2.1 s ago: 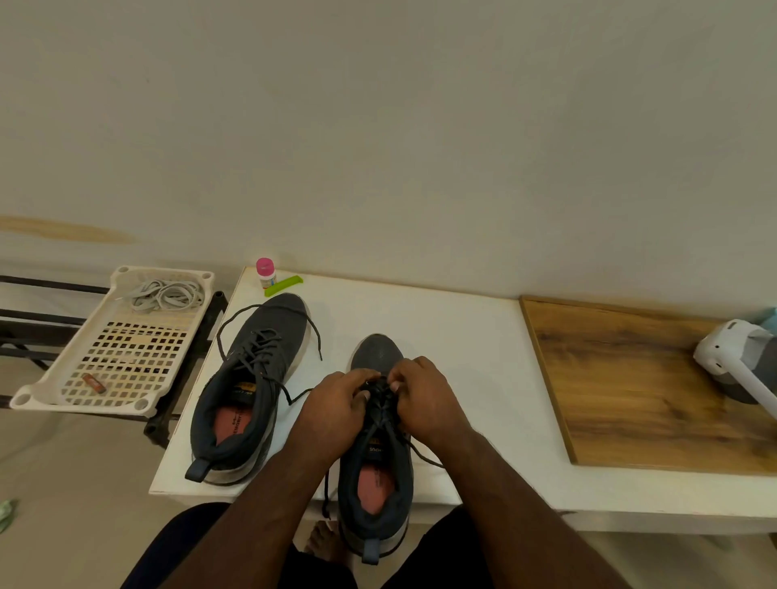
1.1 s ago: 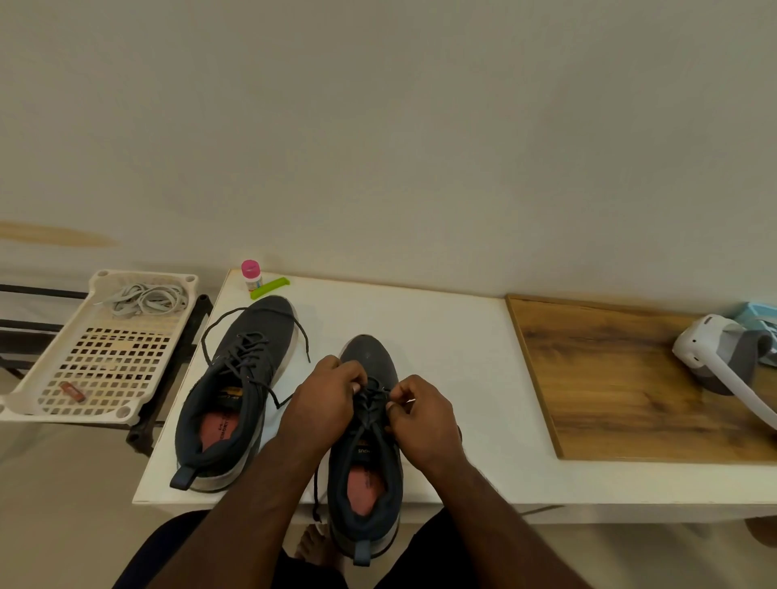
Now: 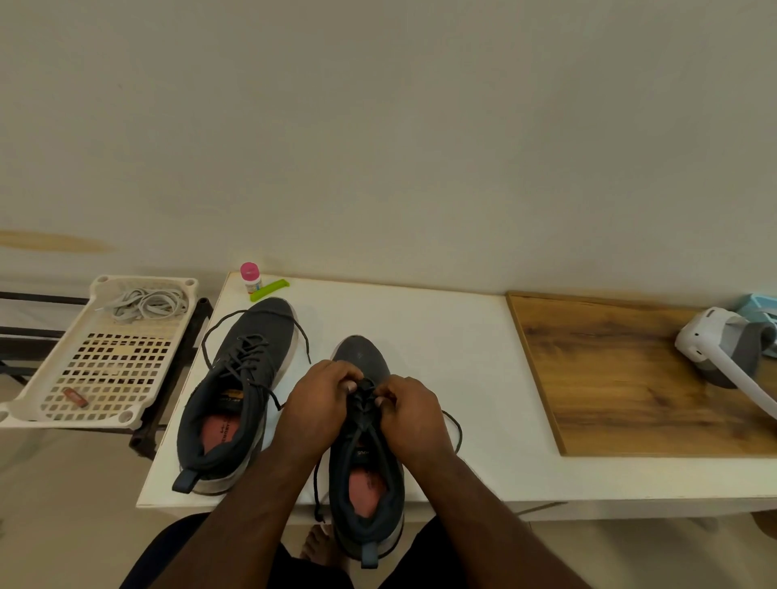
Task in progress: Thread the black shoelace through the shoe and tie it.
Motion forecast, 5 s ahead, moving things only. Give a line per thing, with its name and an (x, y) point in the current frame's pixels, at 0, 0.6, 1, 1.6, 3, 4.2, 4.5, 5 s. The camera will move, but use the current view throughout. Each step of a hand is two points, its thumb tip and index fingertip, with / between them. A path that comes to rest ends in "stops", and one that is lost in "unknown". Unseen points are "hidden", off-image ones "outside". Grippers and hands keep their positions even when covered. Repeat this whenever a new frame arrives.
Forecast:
black shoelace: (364, 408) (363, 408) (363, 407) (368, 409) (364, 408) (362, 414) (360, 416) (372, 437)
left hand: (347, 382)/(359, 376) (345, 385)/(354, 366) (343, 393)/(351, 388) (352, 395)/(361, 400) (345, 400)/(361, 387) (326, 429)/(329, 434) (302, 443)/(304, 446) (299, 335)/(324, 348)
right hand: (387, 396)/(377, 400) (386, 392)/(374, 398) (387, 393)/(375, 394) (391, 407)/(382, 405) (383, 408)/(373, 404) (388, 441)/(386, 443) (394, 435)/(397, 440) (465, 312)/(431, 304)

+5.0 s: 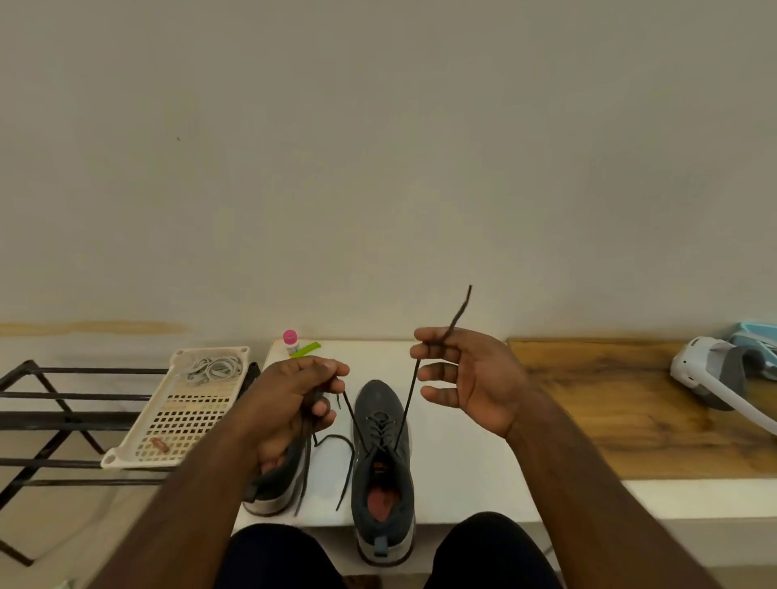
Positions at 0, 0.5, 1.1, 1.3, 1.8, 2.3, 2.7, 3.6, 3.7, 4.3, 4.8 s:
black shoelace: (382, 430) (378, 437) (398, 388) (394, 382) (393, 385) (380, 445) stops
left hand: (331, 364)/(347, 372) (327, 334)/(347, 330) (382, 271)/(388, 275) (394, 267)/(404, 269) (400, 268)/(407, 273) (313, 344)/(324, 344) (318, 310)/(330, 311) (362, 424)/(372, 417) (364, 424)/(374, 416) (364, 423)/(375, 412) (368, 434)/(378, 430)
right hand: (436, 338)/(415, 336) (422, 314)/(416, 314) (402, 297)/(410, 286) (398, 294)/(403, 285) (397, 296)/(400, 285) (442, 396)/(433, 393) (434, 351)/(429, 341) (405, 430)/(393, 427) (401, 424)/(388, 421) stops

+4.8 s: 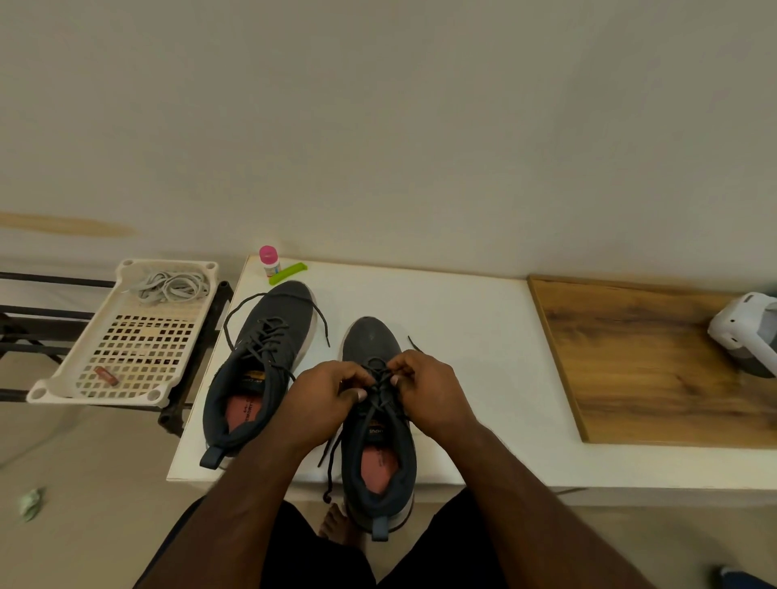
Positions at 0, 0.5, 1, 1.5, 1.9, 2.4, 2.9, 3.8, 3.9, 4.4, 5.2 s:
left hand: (363, 389)/(377, 386) (361, 383)/(372, 388) (363, 382)/(373, 384) (354, 369)/(365, 360) (358, 366)/(370, 354) (360, 375)/(371, 377) (358, 373)/(365, 378) (349, 367)/(363, 356) (353, 364)/(367, 355) (345, 357)/(358, 360) (353, 368)/(366, 366)

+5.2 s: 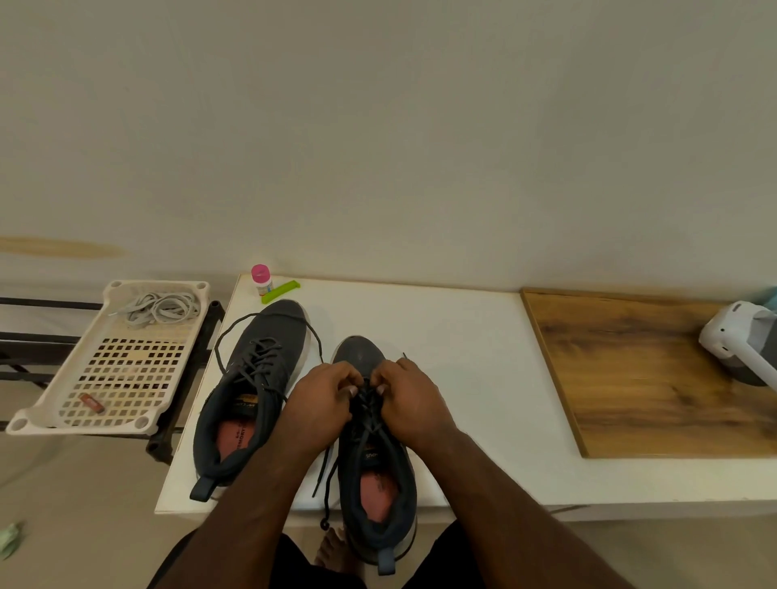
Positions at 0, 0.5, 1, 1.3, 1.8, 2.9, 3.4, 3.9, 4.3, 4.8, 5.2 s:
black shoelace: (368, 413) (369, 412) (370, 420) (370, 418) (369, 418) (372, 421) (375, 419) (374, 417) (370, 418) (376, 421) (380, 451)
left hand: (349, 388)/(362, 386) (349, 393)/(362, 399) (355, 412)/(365, 408) (356, 411)/(364, 409) (356, 411)/(364, 409) (356, 425)/(367, 420) (358, 423)/(366, 423) (357, 423)/(359, 423) (334, 445)/(341, 443) (320, 410)/(333, 406) (321, 364)/(344, 365)
right hand: (387, 389)/(373, 388) (390, 395)/(378, 391) (382, 414)/(370, 409) (388, 407)/(380, 407) (392, 404)/(380, 400) (389, 421)/(381, 415) (392, 416)/(387, 413) (395, 417)/(388, 408) (396, 435)/(390, 424) (431, 389)/(429, 384) (492, 323)/(467, 300)

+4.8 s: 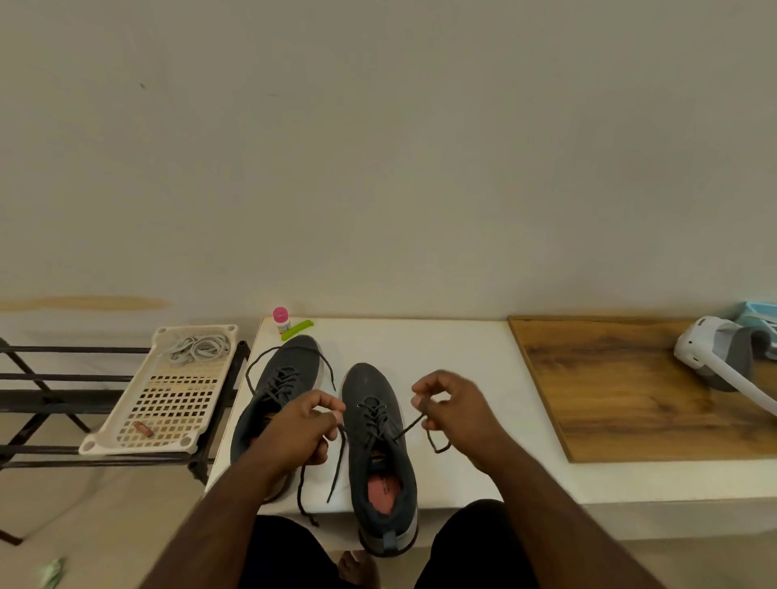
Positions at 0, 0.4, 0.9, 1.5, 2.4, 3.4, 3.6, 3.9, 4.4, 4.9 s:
black shoelace: (378, 425) (376, 432) (379, 440) (388, 385) (381, 422) (376, 425) stops
left hand: (332, 415)/(342, 412) (331, 368)/(347, 368) (336, 318)/(359, 312) (388, 253)/(411, 271) (344, 261)/(355, 252) (341, 403)/(356, 395) (356, 424)/(364, 413) (356, 434)/(363, 426) (350, 427)/(362, 432) (356, 423)/(367, 411)
right hand: (420, 394)/(418, 390) (450, 330)/(429, 314) (411, 297)/(402, 280) (384, 281)/(394, 267) (416, 272)/(414, 267) (437, 403)/(429, 392) (406, 409)/(397, 401) (387, 411)/(377, 405) (391, 415)/(383, 412) (392, 426)/(379, 421)

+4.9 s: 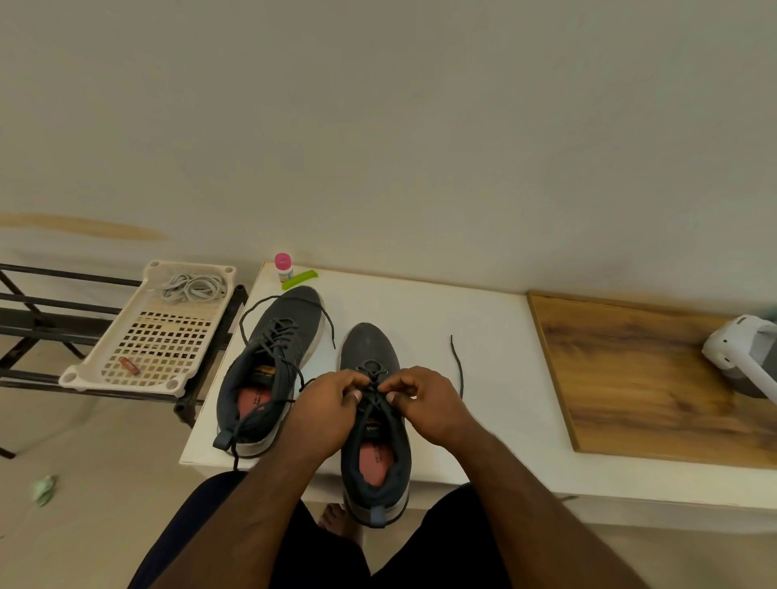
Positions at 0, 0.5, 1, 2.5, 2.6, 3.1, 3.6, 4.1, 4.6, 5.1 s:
black shoelace: (374, 392) (372, 392) (376, 392) (372, 395) (374, 397) (372, 415) (404, 349) (402, 337) (377, 416) (370, 399)
left hand: (355, 388)/(368, 376) (353, 393)/(366, 387) (359, 387)/(370, 393) (335, 393)/(343, 383) (332, 374)/(337, 364) (329, 285)/(356, 262) (402, 204)/(414, 217) (402, 200)/(422, 202) (305, 243)/(314, 248) (345, 401)/(358, 389)
right hand: (393, 395)/(380, 388) (390, 386)/(380, 379) (392, 391)/(388, 386) (421, 401)/(422, 398) (430, 377)/(434, 382) (454, 268)/(433, 252) (405, 223)/(424, 208) (400, 224)/(404, 214) (462, 353)/(459, 351) (389, 398)/(373, 392)

